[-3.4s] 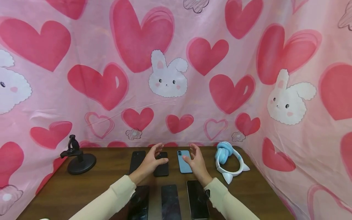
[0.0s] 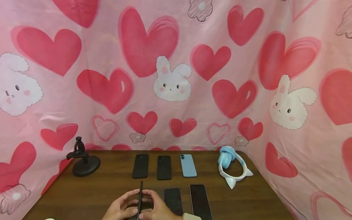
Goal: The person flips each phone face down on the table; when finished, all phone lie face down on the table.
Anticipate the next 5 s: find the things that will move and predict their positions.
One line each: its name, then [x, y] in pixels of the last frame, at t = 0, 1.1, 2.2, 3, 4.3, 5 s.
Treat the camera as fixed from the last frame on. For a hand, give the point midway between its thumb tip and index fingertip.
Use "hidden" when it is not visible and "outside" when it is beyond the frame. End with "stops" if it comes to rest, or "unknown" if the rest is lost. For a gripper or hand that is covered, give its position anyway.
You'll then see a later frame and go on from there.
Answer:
black smartphone: [140, 201] [138, 203] [135, 207] [130, 205] stops
pink smartphone: [174, 204] [174, 204] [174, 204] [174, 204] [171, 205] [164, 206]
left hand: [138, 202] [133, 202] [128, 202] [130, 187] [164, 207] [158, 204]
right hand: [139, 206] [142, 207] [142, 207] [144, 195] [176, 195] [170, 198]

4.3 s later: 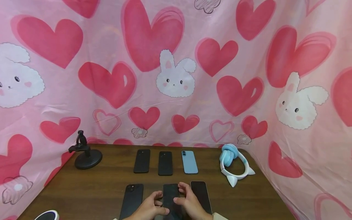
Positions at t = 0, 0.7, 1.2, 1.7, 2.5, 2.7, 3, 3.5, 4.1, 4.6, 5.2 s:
pink smartphone: [172, 202] [164, 202] [163, 200] [163, 199] [163, 200] [164, 200] [166, 200] [166, 202] [164, 203] [163, 198] [163, 198]
left hand: [164, 203] [159, 200] [157, 195] [161, 193] [162, 198] [163, 200] [162, 199] [161, 198] [160, 198] [169, 192] [194, 202]
right hand: [176, 192] [170, 194] [167, 197] [163, 198] [164, 197] [168, 195] [171, 197] [171, 200] [171, 201] [179, 189] [207, 192]

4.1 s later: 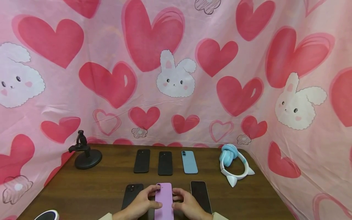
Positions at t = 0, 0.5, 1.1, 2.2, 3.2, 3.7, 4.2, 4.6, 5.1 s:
left hand: [160, 198] [169, 191] [194, 202] [192, 201] [192, 193] [194, 191] [196, 192] [194, 194] [193, 193]
right hand: [171, 200] [179, 188] [207, 192] [201, 194] [198, 194] [195, 192] [197, 191] [202, 191] [203, 192]

